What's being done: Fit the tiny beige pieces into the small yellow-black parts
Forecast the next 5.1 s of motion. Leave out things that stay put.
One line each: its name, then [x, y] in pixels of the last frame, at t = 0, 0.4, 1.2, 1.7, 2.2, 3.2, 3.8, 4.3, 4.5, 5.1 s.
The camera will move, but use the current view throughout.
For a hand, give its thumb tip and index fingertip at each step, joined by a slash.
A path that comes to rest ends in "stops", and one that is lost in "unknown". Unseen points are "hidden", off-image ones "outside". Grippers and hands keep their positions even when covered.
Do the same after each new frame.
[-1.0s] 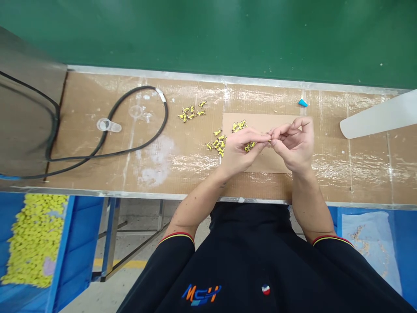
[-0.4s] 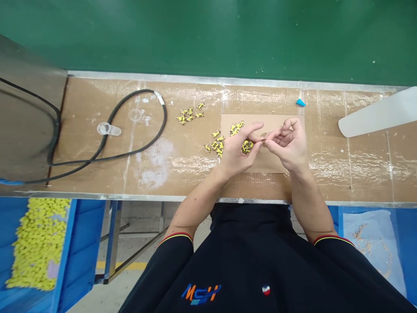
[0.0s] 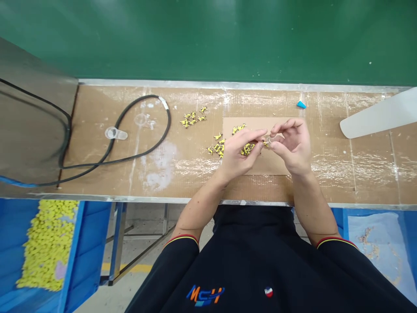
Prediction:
small yellow-black part: [267, 143] [266, 145] [242, 130] [185, 117] hidden hidden hidden hidden hidden hidden
tiny beige piece: hidden hidden hidden hidden hidden [297, 123] [293, 130] [292, 136] [285, 134] [285, 135]
left hand: [262, 144]/[269, 132] [263, 146]/[267, 147] [241, 132]/[241, 132] [188, 117]/[191, 114] [229, 135]/[234, 135] [235, 138]/[242, 136] [238, 134]/[240, 137] [239, 127]/[246, 126] [238, 126]/[243, 125] [235, 124]/[238, 121]
right hand: [268, 145]/[284, 131] [266, 153]/[272, 149] [267, 143]/[273, 139] [315, 118]/[316, 119] [288, 138]/[285, 138] [298, 128]/[293, 123] [294, 129]/[296, 128] [288, 135]/[292, 137] [286, 135]/[282, 138] [287, 136]/[284, 140]

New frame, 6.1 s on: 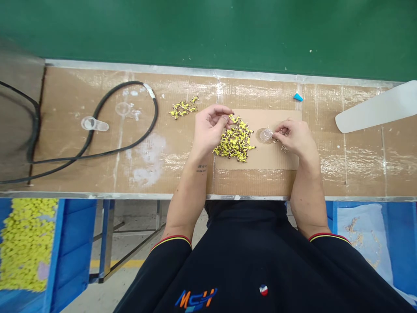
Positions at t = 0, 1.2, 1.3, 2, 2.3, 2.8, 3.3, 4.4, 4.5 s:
left hand: [230, 114]/[231, 113] [229, 115]/[231, 113] [228, 116]/[231, 113] [220, 119]/[228, 109] stops
right hand: [274, 134]/[276, 135] [277, 136]/[282, 136] [278, 141]/[279, 142] [286, 142]/[283, 141] [280, 140]/[276, 140] [283, 139]/[280, 140] [283, 130]/[279, 131] [302, 128]/[288, 125] [305, 128]/[292, 123]

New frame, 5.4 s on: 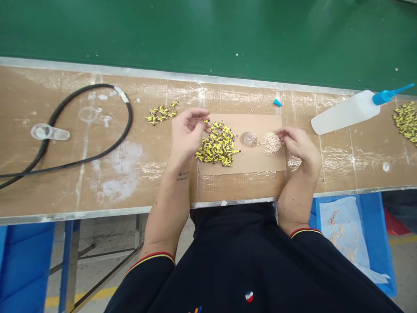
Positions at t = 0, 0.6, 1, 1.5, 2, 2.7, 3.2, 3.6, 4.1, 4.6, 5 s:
small yellow-black part: [207, 121] [206, 121] [206, 122] [207, 122] [206, 121] [220, 132] hidden hidden hidden hidden hidden
tiny beige piece: hidden hidden hidden hidden [273, 139] [272, 131] [253, 144] [251, 146] [246, 140] [245, 138] [257, 136]
left hand: [203, 123]/[208, 114] [203, 123]/[208, 113] [203, 123]/[208, 114] [204, 123]/[208, 114] [204, 124]/[209, 114] [219, 132]/[222, 124] [251, 148]/[245, 144] [252, 149]/[252, 151] [247, 139]/[245, 143] [246, 137]/[242, 141] [218, 137]/[217, 124]
right hand: [285, 140]/[274, 137] [287, 142]/[279, 138] [286, 141]/[278, 138] [275, 141]/[273, 141] [275, 140]/[273, 142] [270, 129]/[272, 134] [254, 144]/[256, 144] [248, 148]/[257, 141] [246, 141]/[245, 145] [247, 138]/[245, 142] [261, 136]/[259, 140]

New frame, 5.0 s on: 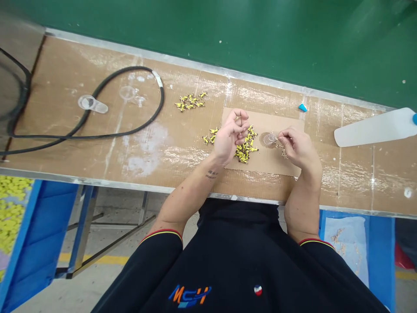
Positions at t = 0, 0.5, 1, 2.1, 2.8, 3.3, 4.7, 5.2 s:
small yellow-black part: hidden hidden hidden [252, 130] [256, 124] [256, 125] [260, 130] [270, 143]
tiny beige piece: [277, 138] [275, 139] [279, 137] [291, 139] [276, 139] [276, 139] [284, 134] [275, 143]
left hand: [243, 132]/[244, 120] [254, 121]/[253, 117] [249, 115]/[247, 119] [266, 131]/[260, 131] [257, 127]/[256, 123] [257, 126]/[256, 123] [268, 132]/[261, 127] [272, 143]/[270, 138]
right hand: [281, 138]/[278, 142] [277, 140]/[276, 143] [280, 138]/[279, 141] [293, 137]/[290, 139] [277, 140]/[277, 143] [277, 140]/[277, 144] [286, 133]/[284, 138] [277, 146]/[275, 146]

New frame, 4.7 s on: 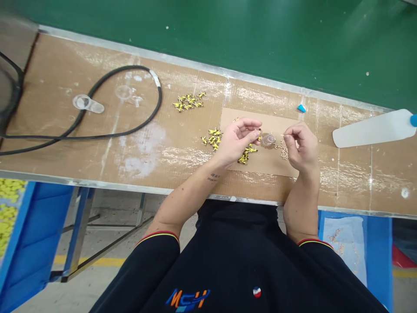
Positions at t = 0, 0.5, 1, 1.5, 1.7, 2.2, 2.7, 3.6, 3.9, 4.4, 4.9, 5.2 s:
small yellow-black part: [259, 130] [269, 144] [270, 144] [269, 144] [269, 144] [268, 142] [267, 144] [270, 145] [269, 145] [190, 104] hidden hidden
tiny beige piece: [283, 135] [274, 144] hidden hidden hidden hidden hidden hidden hidden hidden hidden hidden
left hand: [267, 133]/[260, 127] [271, 144]/[269, 139] [274, 146]/[272, 142] [274, 146]/[273, 141] [274, 146]/[274, 141] [270, 146]/[270, 133] [268, 146]/[269, 128] [269, 150]/[272, 144] [268, 148]/[269, 145] [197, 102]/[200, 98] [214, 123]/[220, 116] [231, 135]/[237, 133]
right hand: [285, 134]/[283, 139] [276, 147]/[274, 147] [273, 146]/[271, 147] [271, 144]/[271, 148] [272, 143]/[271, 147] [269, 143]/[269, 148] [267, 144]/[267, 149] [268, 153]/[273, 153] [267, 153]/[270, 152] [278, 140]/[283, 134] [286, 148]/[286, 144] [287, 147]/[284, 149]

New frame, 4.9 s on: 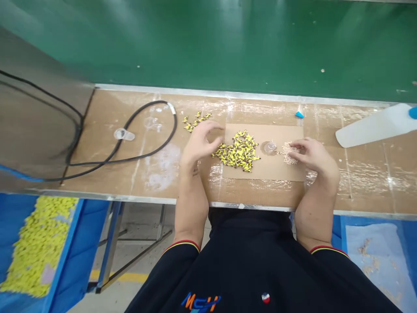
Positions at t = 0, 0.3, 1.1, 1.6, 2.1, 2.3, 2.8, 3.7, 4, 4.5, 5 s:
small yellow-black part: hidden hidden hidden [238, 135] [236, 133] [236, 134] [259, 142] [268, 150] [257, 143] [251, 134] [253, 133]
tiny beige piece: hidden hidden [294, 141] [293, 139] [289, 142] [289, 141] [282, 146] [271, 150] [278, 145] stops
left hand: [219, 137]/[224, 130] [236, 146]/[241, 144] [231, 140]/[234, 142] [230, 138]/[238, 140] [230, 132]/[239, 132] [230, 133]/[239, 133] [258, 141]/[262, 146] [272, 151]/[267, 155] [257, 142]/[253, 138] [248, 137]/[250, 126] [254, 134]/[250, 126]
right hand: [290, 153]/[290, 148] [290, 152]/[288, 154] [294, 143]/[299, 145] [294, 141]/[297, 140] [289, 144]/[291, 142] [291, 142]/[291, 141] [282, 146]/[282, 149] [269, 152]/[268, 155] [279, 146]/[276, 149] stops

